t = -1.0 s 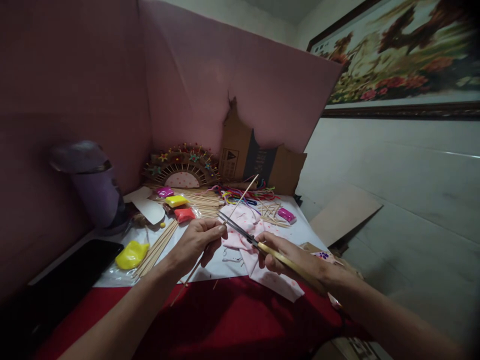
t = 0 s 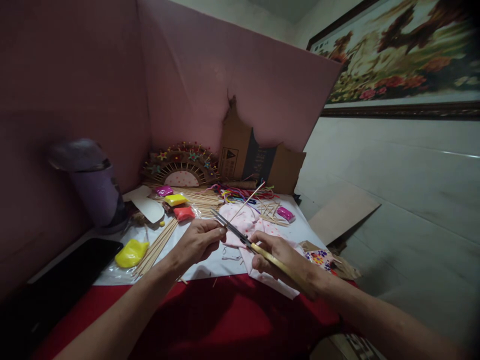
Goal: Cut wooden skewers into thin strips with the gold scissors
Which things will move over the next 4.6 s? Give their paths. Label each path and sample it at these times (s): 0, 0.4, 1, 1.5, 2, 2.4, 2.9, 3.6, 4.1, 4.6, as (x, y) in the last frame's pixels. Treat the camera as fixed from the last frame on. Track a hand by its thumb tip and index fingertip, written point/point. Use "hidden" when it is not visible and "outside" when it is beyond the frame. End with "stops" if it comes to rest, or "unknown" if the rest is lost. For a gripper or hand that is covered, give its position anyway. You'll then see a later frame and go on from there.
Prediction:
long wooden skewer: (223, 228) (220, 226) (221, 219) (226, 226) (223, 228) (230, 231) (223, 224) (226, 236) (229, 237) (222, 225)
left hand: (229, 229)/(224, 242) (227, 224)/(221, 238) (222, 222)/(217, 237) (224, 230)/(214, 246) (223, 231)/(215, 245) (229, 235)/(216, 253) (226, 225)/(219, 240) (227, 239)/(211, 252) (233, 238)/(227, 254) (224, 226)/(219, 243)
right hand: (247, 262)/(252, 254) (246, 263)/(254, 256) (249, 225)/(245, 221) (232, 223)/(236, 225) (228, 227)/(235, 232) (232, 229)/(235, 232) (239, 212)/(242, 218) (233, 225)/(239, 227) (249, 219)/(249, 228) (241, 220)/(241, 226)

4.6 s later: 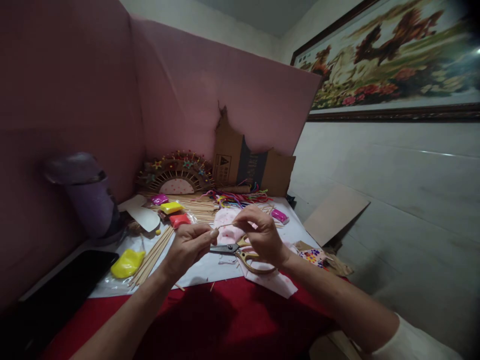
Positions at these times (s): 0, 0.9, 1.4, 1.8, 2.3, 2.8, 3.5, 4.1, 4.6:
long wooden skewer: (217, 230) (221, 232) (221, 234) (216, 238) (198, 260) (198, 256) hidden hidden hidden
left hand: (219, 230)/(214, 247) (223, 237)/(220, 248) (224, 232)/(227, 243) (220, 229)/(222, 240) (215, 225)/(218, 234) (214, 222)/(217, 229) (192, 224)/(186, 232) (184, 218)/(175, 225) (193, 208)/(191, 215)
right hand: (234, 223)/(235, 230) (226, 226)/(222, 229) (236, 225)/(232, 230) (236, 232)/(230, 236) (263, 212)/(256, 207) (236, 227)/(225, 217) (231, 243)/(224, 242) (214, 255)/(214, 253) (205, 247)/(207, 247)

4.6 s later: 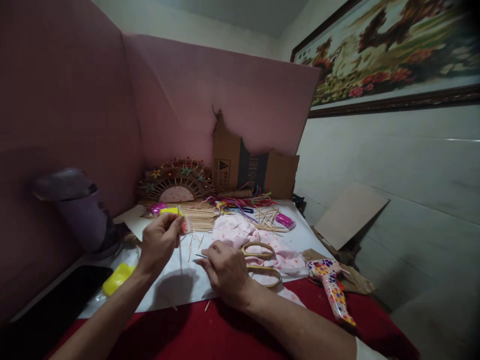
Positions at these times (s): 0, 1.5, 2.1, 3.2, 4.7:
long wooden skewer: hidden hidden hidden (209, 237) (204, 208)
short wooden stick: (180, 243) (206, 234) (221, 229) (232, 212) (203, 257)
small yellow clay packet: (170, 211) (170, 211) (170, 211) (165, 223) (165, 225)
left hand: (185, 219)/(184, 226) (195, 230)/(198, 238) (180, 224)/(186, 226) (223, 228)/(226, 229) (204, 235)/(205, 226)
right hand: (198, 261)/(202, 260) (207, 250)/(203, 258) (216, 235)/(214, 245) (223, 228)/(222, 241) (206, 255)/(205, 261)

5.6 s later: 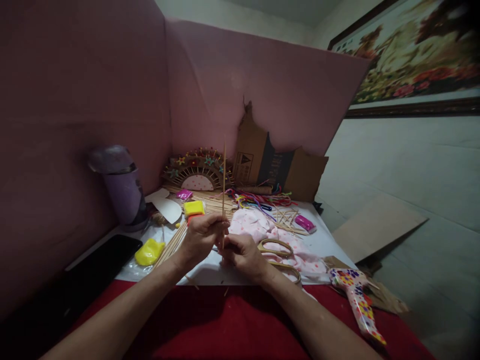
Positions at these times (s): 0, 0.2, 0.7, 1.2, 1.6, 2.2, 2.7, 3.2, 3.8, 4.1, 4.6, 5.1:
gold-handled scissors: (267, 256) (267, 256) (267, 256) (267, 256) (267, 256) (267, 256) (267, 256) (252, 255) (265, 240) (292, 246) (267, 248) (258, 240)
long wooden skewer: (224, 202) (223, 203) (221, 201) (223, 199) (229, 199) (227, 202) (226, 203) (223, 207) (223, 214) (221, 212) (228, 211) (229, 214)
left hand: (228, 225)/(228, 231) (229, 225)/(228, 232) (229, 224)/(229, 225) (231, 224)/(229, 226) (233, 224)/(233, 234) (230, 218)/(234, 217) (232, 220)/(232, 224) (228, 217)/(228, 221) (228, 217)/(224, 226) (223, 215)/(223, 224) (226, 219)/(225, 229) (227, 228)/(228, 232)
right hand: (225, 255)/(223, 257) (226, 252)/(225, 256) (227, 242)/(225, 254) (227, 249)/(223, 254) (230, 250)/(229, 254) (226, 247)/(227, 254) (224, 246)/(223, 254) (272, 270)/(265, 254) (279, 254)/(263, 227) (291, 270)/(288, 248) (259, 259)/(261, 252) (249, 254)/(253, 246)

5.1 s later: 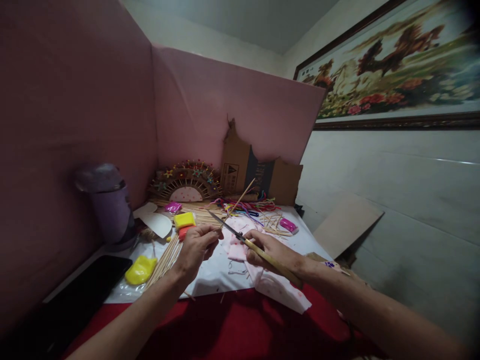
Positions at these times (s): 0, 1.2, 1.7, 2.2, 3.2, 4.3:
gold-handled scissors: (249, 243) (244, 243) (242, 244) (242, 248) (243, 246) (248, 254)
long wooden skewer: (222, 223) (221, 226) (220, 227) (217, 227) (220, 233) (217, 227)
right hand: (242, 257)/(245, 250) (234, 257)/(237, 249) (233, 257)/(239, 253) (230, 262)/(239, 258) (235, 268)/(243, 255) (247, 269)/(248, 251)

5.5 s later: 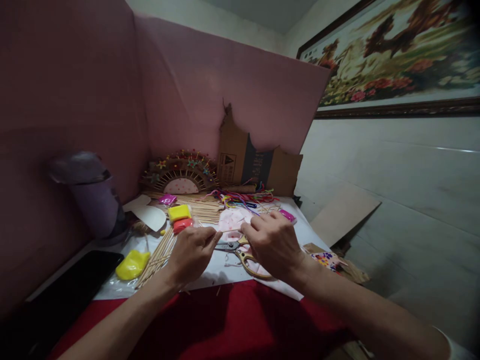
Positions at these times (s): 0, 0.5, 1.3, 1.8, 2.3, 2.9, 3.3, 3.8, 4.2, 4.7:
long wooden skewer: (223, 231) (204, 245) (214, 245) hidden hidden hidden hidden hidden hidden hidden
short wooden stick: hidden hidden (212, 249) (211, 239) (220, 237) (217, 234) (215, 232) (211, 237) (202, 227) (192, 230)
short wooden stick: hidden (245, 220) (226, 231) (212, 238) (222, 233) (219, 229) (216, 231) (213, 236) (214, 235) (216, 232)
left hand: (223, 236)/(213, 252) (221, 229)/(219, 245) (208, 214)/(208, 215) (182, 207)/(181, 207) (198, 233)/(193, 239) (220, 230)/(216, 235) (219, 229)/(215, 238) (216, 223)/(215, 234) (211, 213)/(208, 222) (205, 210)/(195, 223)
right hand: (246, 233)/(248, 239) (246, 220)/(248, 226) (217, 233)/(218, 239) (210, 244)/(212, 251) (216, 239)/(218, 244) (215, 240)/(214, 245) (210, 240)/(211, 249) (207, 243)/(209, 249) (213, 235)/(212, 241) (213, 240)/(213, 251)

